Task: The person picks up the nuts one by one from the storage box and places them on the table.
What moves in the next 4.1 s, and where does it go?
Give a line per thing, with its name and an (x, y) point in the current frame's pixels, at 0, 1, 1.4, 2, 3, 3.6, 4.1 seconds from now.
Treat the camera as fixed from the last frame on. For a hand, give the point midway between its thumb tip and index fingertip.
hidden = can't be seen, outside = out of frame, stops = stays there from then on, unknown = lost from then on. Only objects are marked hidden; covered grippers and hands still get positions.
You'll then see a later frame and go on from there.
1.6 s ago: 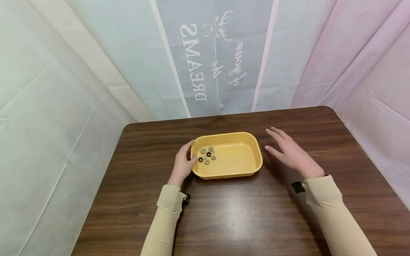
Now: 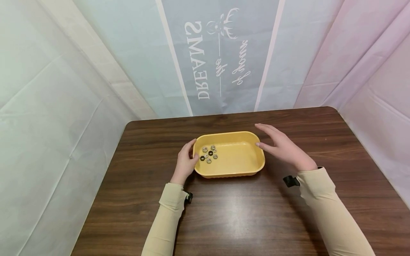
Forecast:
right hand: (260, 135) (251, 135) (246, 137) (242, 137) (231, 138) (225, 140) (223, 141)

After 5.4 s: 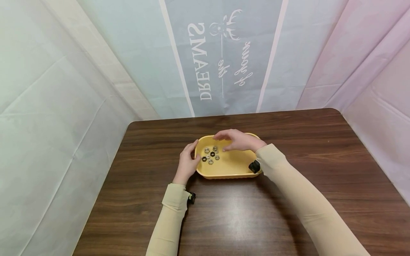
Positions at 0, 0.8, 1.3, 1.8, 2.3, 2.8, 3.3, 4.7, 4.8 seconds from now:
large silver hex nut: (215, 149) (215, 149) (215, 149) (216, 149) (219, 151) (221, 153) (222, 155) stops
small silver nut: (217, 153) (217, 153) (217, 153) (217, 153) (219, 155) (221, 157) stops
right hand: (221, 145) (218, 149) (218, 150) (218, 153) (221, 154) (223, 154) stops

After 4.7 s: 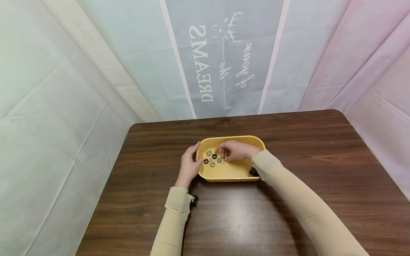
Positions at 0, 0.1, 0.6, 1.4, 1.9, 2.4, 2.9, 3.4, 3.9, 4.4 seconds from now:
large silver hex nut: (226, 158) (226, 158) (225, 157) (226, 155) (228, 150) (235, 145) (240, 147) (251, 149) (260, 152) (271, 152)
right hand: (225, 158) (225, 158) (225, 157) (226, 152) (226, 148) (233, 144) (239, 145) (249, 148) (259, 151) (271, 151)

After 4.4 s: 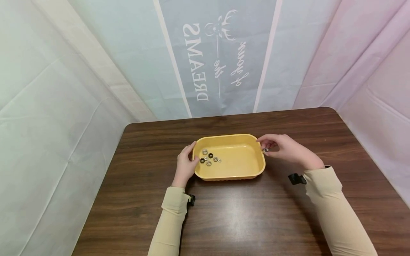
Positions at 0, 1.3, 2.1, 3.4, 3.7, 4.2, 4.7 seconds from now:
large silver hex nut: (266, 150) (273, 158) (273, 162) stops
right hand: (266, 149) (274, 156) (274, 160) (274, 160) (274, 159) (276, 157) (275, 154)

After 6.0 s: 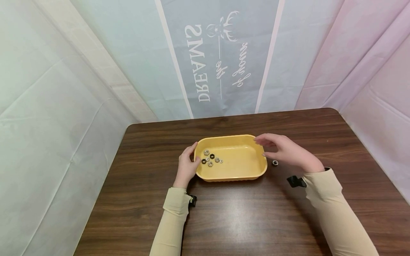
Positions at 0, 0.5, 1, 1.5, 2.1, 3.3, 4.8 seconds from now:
right hand: (263, 149) (254, 148) (245, 147) (238, 147) (231, 147) (225, 148) (223, 158)

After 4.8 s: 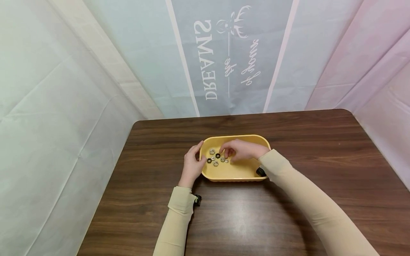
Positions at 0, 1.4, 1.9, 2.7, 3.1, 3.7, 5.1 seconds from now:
small silver nut: (227, 161) (227, 161) (227, 161) (227, 160) (227, 159) (227, 157) (231, 152)
right hand: (230, 159) (228, 160) (228, 160) (227, 158) (227, 157) (228, 156) (230, 150)

